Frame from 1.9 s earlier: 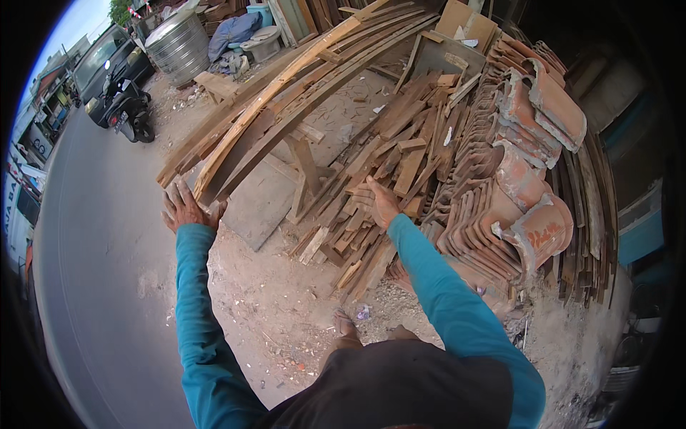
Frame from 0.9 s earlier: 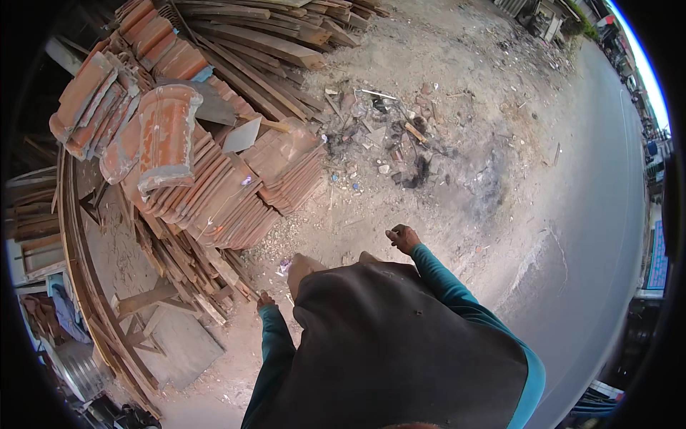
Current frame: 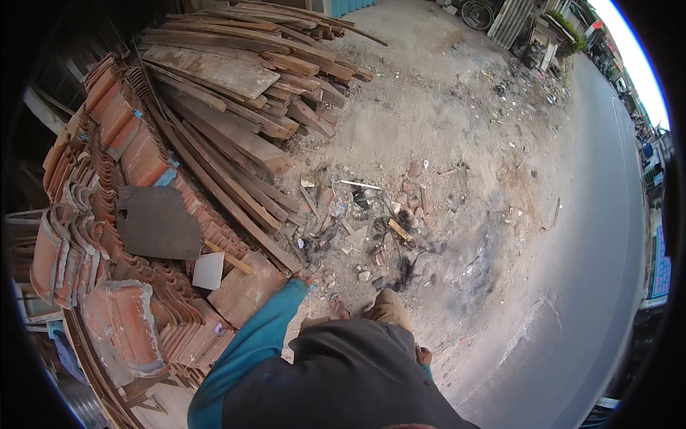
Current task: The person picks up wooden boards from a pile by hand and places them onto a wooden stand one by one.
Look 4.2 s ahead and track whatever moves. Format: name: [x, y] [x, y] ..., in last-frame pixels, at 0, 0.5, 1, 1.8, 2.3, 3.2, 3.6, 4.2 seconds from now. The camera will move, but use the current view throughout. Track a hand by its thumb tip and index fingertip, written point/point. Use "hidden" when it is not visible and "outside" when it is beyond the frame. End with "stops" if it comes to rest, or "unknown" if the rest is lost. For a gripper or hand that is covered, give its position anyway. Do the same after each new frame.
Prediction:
thin dark wooden slat: [341, 24] [341, 24] [341, 24] [341, 24] [336, 22] [307, 14] [261, 26] [284, 26]
left hand: [316, 277]/[308, 275] [351, 222]/[343, 223] [366, 165]/[358, 173] [368, 95]/[367, 100] [358, 62]/[357, 71] [353, 32]/[352, 37] [289, 28]/[272, 30] [337, 38]/[324, 47]
right hand: [417, 345]/[417, 351] [443, 274]/[444, 281] [470, 149]/[469, 157] [433, 86]/[436, 93] [385, 58]/[388, 59] [381, 47]/[388, 50] [328, 24]/[328, 27] [310, 29]/[314, 29]

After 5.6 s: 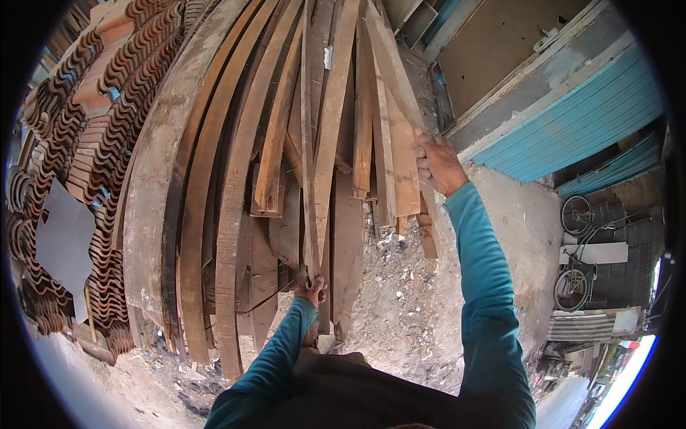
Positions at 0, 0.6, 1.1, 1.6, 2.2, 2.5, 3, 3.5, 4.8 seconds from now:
long brown board with tapered end: [394, 75] [413, 112] [399, 193] [372, 276] [353, 404] [355, 372] [362, 326] [352, 404] outside
thin dark wooden slat: [308, 139] [313, 132] [342, 134] [342, 134] [342, 134] [342, 134] [342, 134] [342, 134] hidden
left hand: [320, 277]/[315, 278] [335, 285]/[332, 282] [376, 297]/[391, 305] [342, 416]/[340, 415] outside outside outside outside outside
right hand: [415, 136]/[414, 147] [472, 299]/[455, 304] [396, 383]/[389, 381] [407, 401]/[400, 399] [373, 406]/[367, 404] [373, 314]/[360, 310] [358, 265]/[350, 259] [355, 379]/[338, 374] unknown

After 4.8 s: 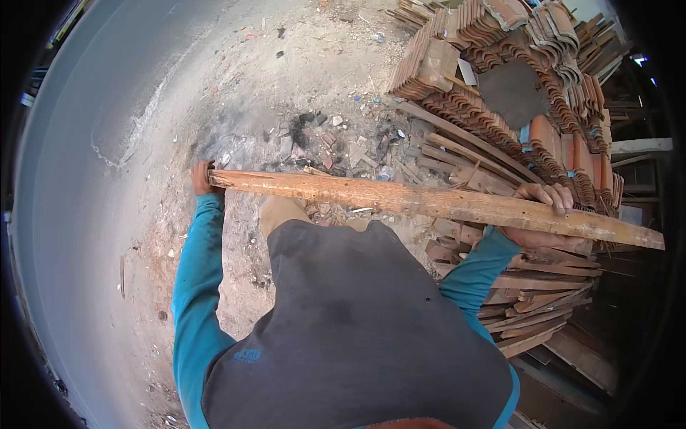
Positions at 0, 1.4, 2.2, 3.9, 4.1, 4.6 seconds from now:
long brown board with tapered end: [450, 204] outside outside outside stops
left hand: [222, 167]/[217, 160] [233, 8]/[229, 7] outside outside outside outside
right hand: [580, 251]/[572, 215] outside outside outside outside outside

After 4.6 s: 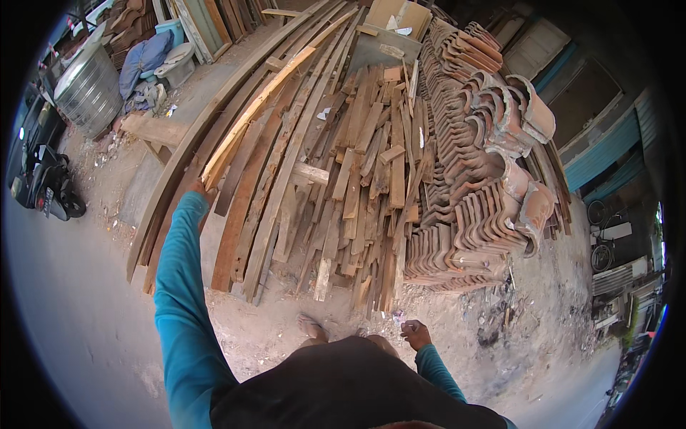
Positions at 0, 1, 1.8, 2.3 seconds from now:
pale yellow wooden board: [270, 89] [299, 87] [317, 85] [311, 126]
left hand: [215, 189]/[204, 183] [260, 167]/[251, 141] [294, 150]/[281, 131] [281, 205]/[256, 188]
right hand: [403, 325]/[405, 324] [420, 337]/[421, 339] [298, 150]/[290, 150] [294, 226]/[302, 221]

